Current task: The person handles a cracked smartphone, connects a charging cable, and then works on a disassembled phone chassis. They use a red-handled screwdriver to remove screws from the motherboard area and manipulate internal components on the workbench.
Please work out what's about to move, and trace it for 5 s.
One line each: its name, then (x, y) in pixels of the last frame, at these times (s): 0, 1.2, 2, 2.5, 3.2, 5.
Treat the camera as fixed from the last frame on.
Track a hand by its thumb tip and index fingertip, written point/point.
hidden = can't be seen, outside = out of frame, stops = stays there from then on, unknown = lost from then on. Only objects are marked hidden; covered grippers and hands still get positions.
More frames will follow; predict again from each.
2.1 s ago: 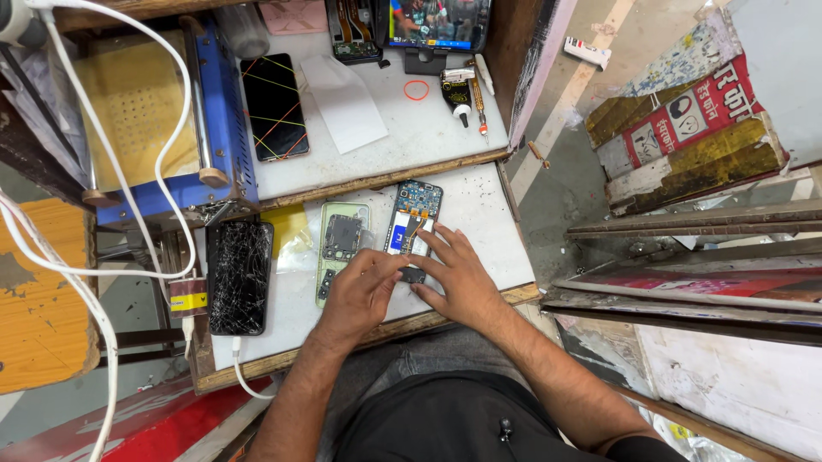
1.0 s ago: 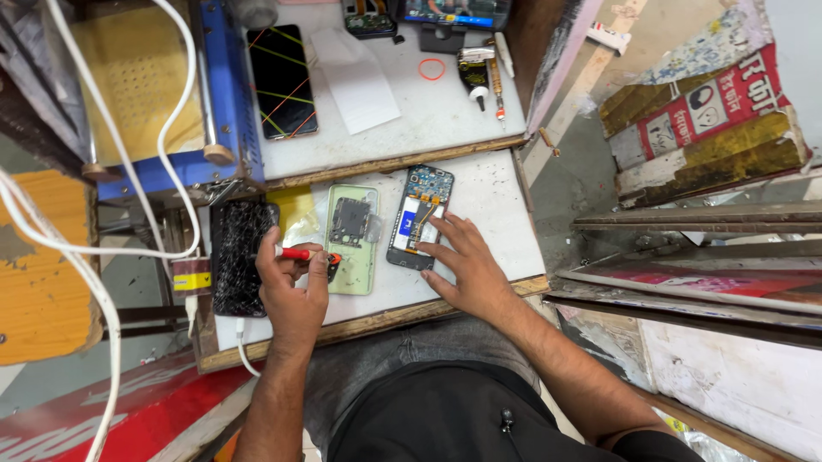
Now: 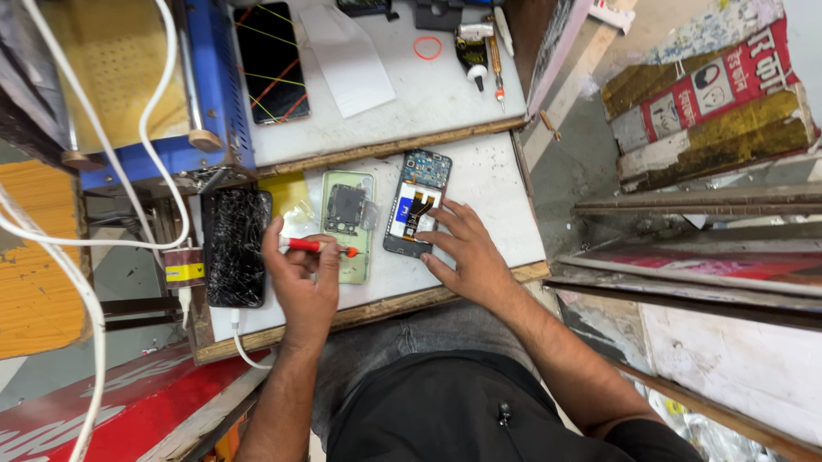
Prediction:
red-handled screwdriver: (317, 246) (378, 235) (396, 234) (386, 238) (393, 240) hidden
left hand: (333, 247)/(287, 218) (389, 238)/(359, 206) (408, 241)/(400, 211) (401, 244)/(384, 216) (407, 244)/(397, 218) (422, 242)/(429, 218)

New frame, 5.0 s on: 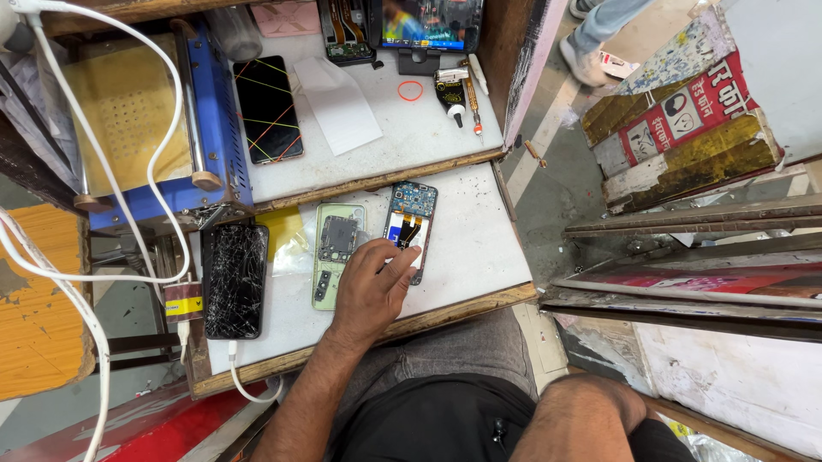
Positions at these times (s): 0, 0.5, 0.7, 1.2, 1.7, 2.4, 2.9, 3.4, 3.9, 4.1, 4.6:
red-handled screwdriver: hidden hidden hidden hidden hidden hidden hidden hidden (377, 260) (307, 262) (315, 271)
left hand: (413, 270)/(418, 246) (413, 270)/(420, 247) (412, 269)/(415, 246) (410, 273)/(429, 249) (408, 270)/(422, 246) (411, 271)/(421, 246) (414, 273)/(425, 251) (415, 273)/(429, 249) (389, 262)/(375, 232) (321, 263)/(282, 239) (329, 271)/(294, 245)

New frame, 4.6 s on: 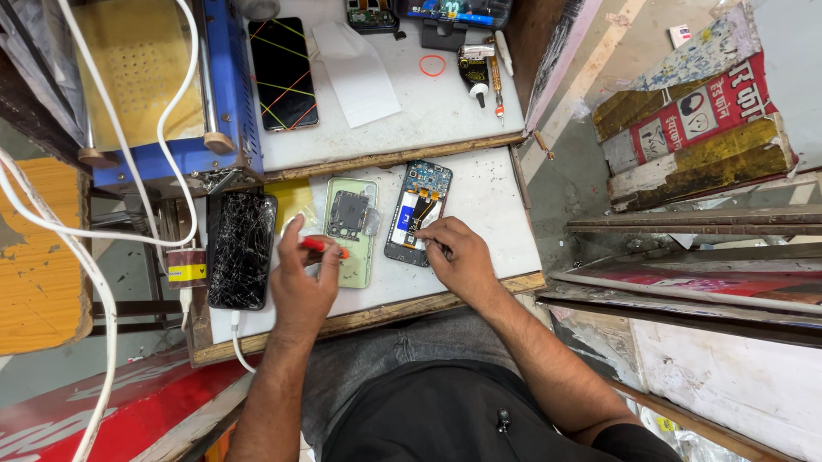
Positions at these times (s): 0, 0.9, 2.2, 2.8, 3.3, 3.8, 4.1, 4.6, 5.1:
red-handled screwdriver: (321, 246) (383, 239) (393, 245) (394, 245) (361, 238) (367, 244) (370, 246) hidden hidden
left hand: (334, 248)/(301, 218) (396, 244)/(360, 207) (405, 248)/(378, 217) (410, 249)/(388, 222) (384, 241)/(353, 214) (388, 247)/(363, 219) (391, 249)/(366, 220) (396, 257)/(401, 226) (394, 254)/(400, 227)
right hand: (432, 243)/(419, 235) (411, 263)/(411, 247) (415, 258)/(422, 252) (412, 259)/(417, 247) (432, 238)/(424, 228) stops

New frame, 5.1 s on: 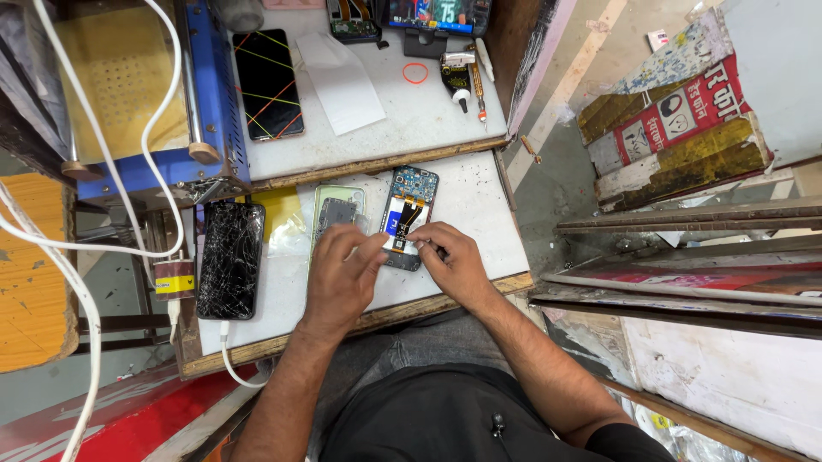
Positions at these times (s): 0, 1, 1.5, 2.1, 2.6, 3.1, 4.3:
left hand: (383, 260)/(388, 233) (382, 259)/(385, 233) (364, 269)/(388, 232) (369, 267)/(388, 230) (376, 268)/(388, 231) (376, 271)/(389, 234) (375, 263)/(370, 237)
right hand: (420, 245)/(410, 238) (419, 243)/(409, 236) (385, 256)/(374, 214) (377, 255)/(366, 210) (380, 258)/(358, 214) (380, 255)/(372, 218) (382, 260)/(379, 213)

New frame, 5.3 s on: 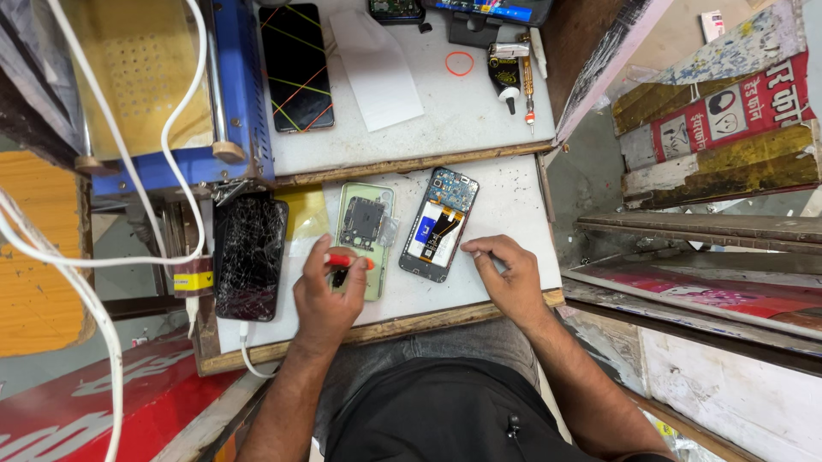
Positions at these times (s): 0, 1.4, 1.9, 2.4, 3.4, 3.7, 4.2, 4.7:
red-handled screwdriver: (347, 261) (304, 259) (320, 269) (356, 279) (411, 259) (413, 259) hidden hidden
left hand: (361, 263)/(327, 238) (320, 258)/(268, 230) (339, 268)/(286, 242) (369, 275)/(342, 266) (428, 264)/(410, 242) (430, 262)/(414, 240) (437, 273)/(465, 249) (432, 272)/(467, 245)
right hand: (476, 254)/(467, 247) (358, 279)/(361, 267) (362, 282)/(370, 272) (378, 277)/(380, 266) outside outside (489, 257)/(474, 244) (448, 269)/(442, 241)

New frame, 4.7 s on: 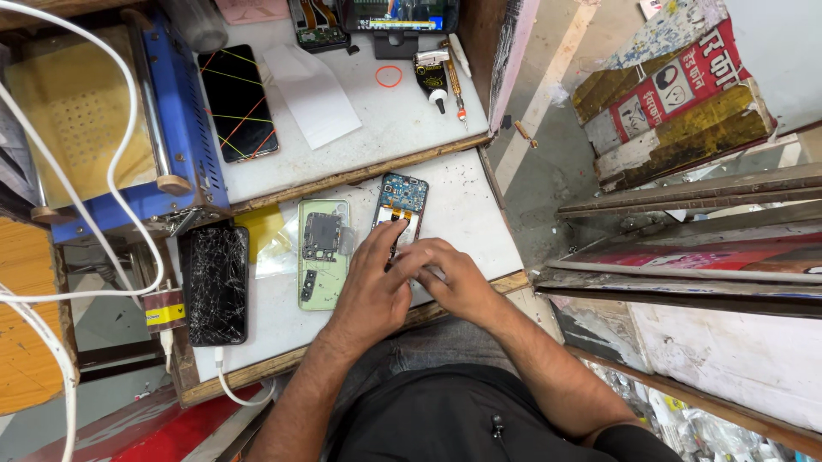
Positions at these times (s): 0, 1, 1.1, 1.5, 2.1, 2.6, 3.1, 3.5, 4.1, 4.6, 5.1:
red-handled screwdriver: hidden hidden hidden hidden hidden hidden hidden hidden hidden (285, 292) (311, 272)
left hand: (401, 278)/(425, 247) (399, 283)/(428, 251) (398, 282)/(428, 251) (398, 281)/(423, 250) (403, 279)/(425, 247) (408, 277)/(424, 247) (404, 275)/(419, 241) (407, 279)/(426, 248) (397, 260)/(392, 239) (302, 294)/(254, 272) (326, 276)/(288, 251)
right hand: (418, 274)/(407, 248) (414, 272)/(396, 224) (417, 271)/(396, 222) (411, 270)/(396, 219) (411, 273)/(398, 228) (415, 269)/(404, 244) (416, 268)/(405, 255) (421, 267)/(413, 257) (412, 265)/(413, 235) (416, 256)/(412, 246) (418, 259)/(412, 250)

